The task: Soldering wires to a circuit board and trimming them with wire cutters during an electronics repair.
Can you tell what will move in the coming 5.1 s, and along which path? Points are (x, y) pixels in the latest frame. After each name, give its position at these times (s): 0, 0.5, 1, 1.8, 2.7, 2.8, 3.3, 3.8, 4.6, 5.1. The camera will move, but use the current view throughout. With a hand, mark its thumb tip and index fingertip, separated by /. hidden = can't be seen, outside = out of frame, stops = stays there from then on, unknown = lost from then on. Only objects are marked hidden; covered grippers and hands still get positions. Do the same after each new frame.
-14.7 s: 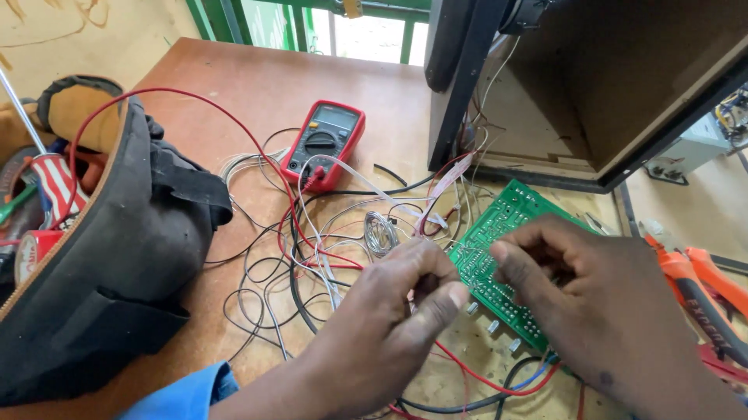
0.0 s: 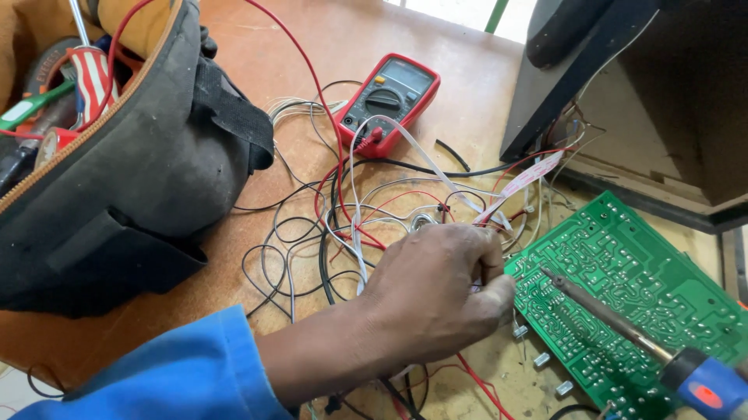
green circuit board: (625, 309) (625, 309) (625, 309) (625, 309) (625, 309) (625, 309) (661, 287) (680, 300) (641, 282) (660, 280)
coil of solder wire: (422, 222) hidden hidden hidden hidden hidden hidden (436, 197) stops
thin grey-white ribbon wire: hidden (507, 309) (531, 319) (511, 333) (498, 313) (491, 310) (478, 313) (478, 313) (527, 295) (525, 222)
left hand: (507, 284)/(488, 297) (477, 281)/(500, 256) (518, 323)/(527, 285) (493, 334)/(527, 295) (480, 287)/(493, 287) (472, 265)/(477, 273) (449, 195)/(464, 194) (420, 161)/(475, 109) (502, 301)/(506, 296) (482, 216)/(557, 202)

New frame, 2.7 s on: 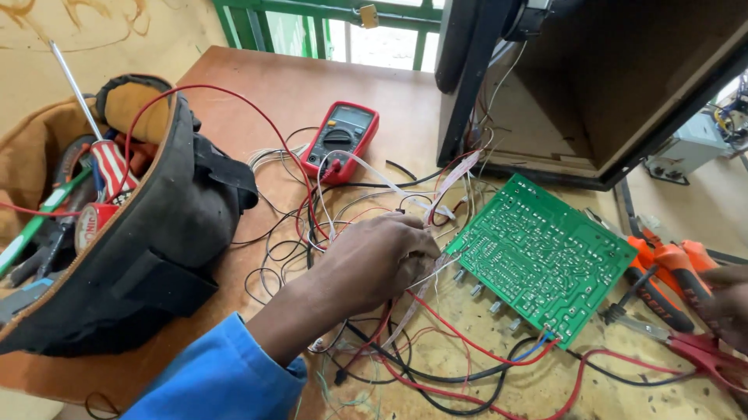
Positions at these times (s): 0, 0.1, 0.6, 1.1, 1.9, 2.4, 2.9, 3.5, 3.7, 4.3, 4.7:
green circuit board: (541, 259) (541, 259) (540, 228) (541, 230) (528, 227) (541, 223) (543, 232) (538, 243) (538, 243) (538, 243) (529, 227)
thin grey-white ribbon wire: (432, 273) (428, 272) (419, 277) (419, 277) (445, 255) (394, 193) (257, 186) (410, 190) (446, 273) (457, 274) (459, 274)
left hand: (423, 261)/(435, 260) (414, 246)/(422, 253) (384, 196)/(398, 194) (360, 175)/(392, 129) (430, 261)/(436, 260) (378, 193)/(417, 174) (112, 179)/(160, 101) (402, 168)/(401, 173) (441, 252)/(437, 267) (448, 275)/(449, 283) (450, 276)/(446, 288)
right hand: (685, 307)/(661, 271) (628, 296)/(607, 273) (459, 263)/(442, 208) (469, 290)/(444, 265) (495, 261)/(485, 245) (463, 274)/(454, 251) (452, 280)/(443, 265) (444, 324)/(424, 294) (452, 333)/(432, 298) (462, 344)/(440, 324) (495, 281)/(478, 257)

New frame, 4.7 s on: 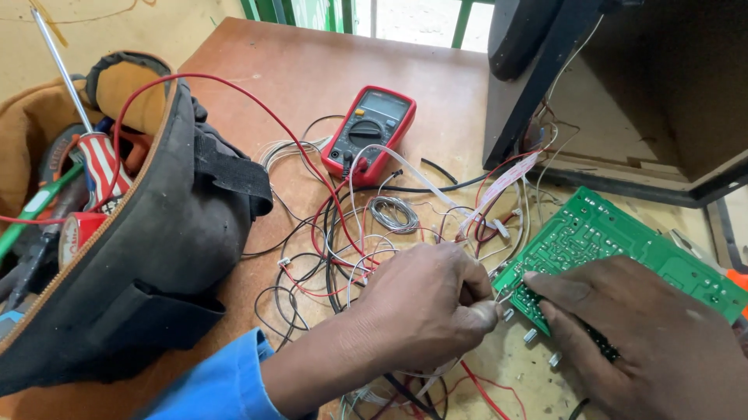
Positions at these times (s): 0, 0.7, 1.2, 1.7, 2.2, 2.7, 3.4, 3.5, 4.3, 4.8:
green circuit board: (608, 262) (606, 267) (585, 277) (588, 268) (580, 261) (581, 260) (624, 280) (624, 280) (609, 284) (593, 322)
thin grey-white ribbon wire: (500, 299) (509, 293) (511, 305) (490, 311) (414, 184) (354, 165) (504, 372) stops
left hand: (494, 310)/(487, 321) (499, 301)/(486, 317) (501, 322)/(494, 329) (480, 331)/(499, 318) (310, 124)/(325, 104) (101, 35)/(106, 5) outside/(133, 100) unknown
right hand: (550, 317)/(527, 284) (538, 326)/(534, 266) (548, 352)/(595, 194) (554, 349)/(587, 186) (552, 339)/(587, 187) (551, 342)/(585, 187) (459, 406)/(438, 342) (452, 406)/(431, 353) (695, 240)/(683, 244) (651, 265)/(640, 271)

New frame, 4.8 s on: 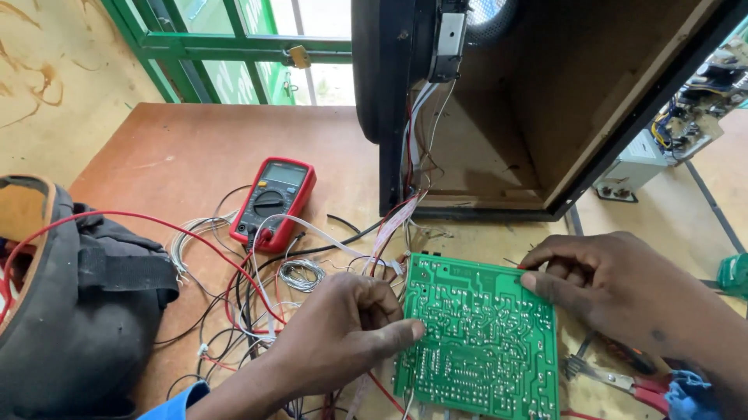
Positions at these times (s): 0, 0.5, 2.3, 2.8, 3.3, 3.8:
thick black cable: (304, 251) (304, 251) (348, 158) (283, 176) (279, 194) (276, 212)
left hand: (424, 328)/(376, 347) (419, 308)/(369, 335) (266, 195)/(271, 189) (244, 163)/(247, 182) (237, 179)/(231, 181) (221, 198)/(238, 179)
right hand: (524, 277)/(523, 281) (507, 240)/(509, 241) (651, 78)/(619, 79) (504, 184)/(505, 158) (460, 267)/(457, 251) (465, 281)/(476, 242)

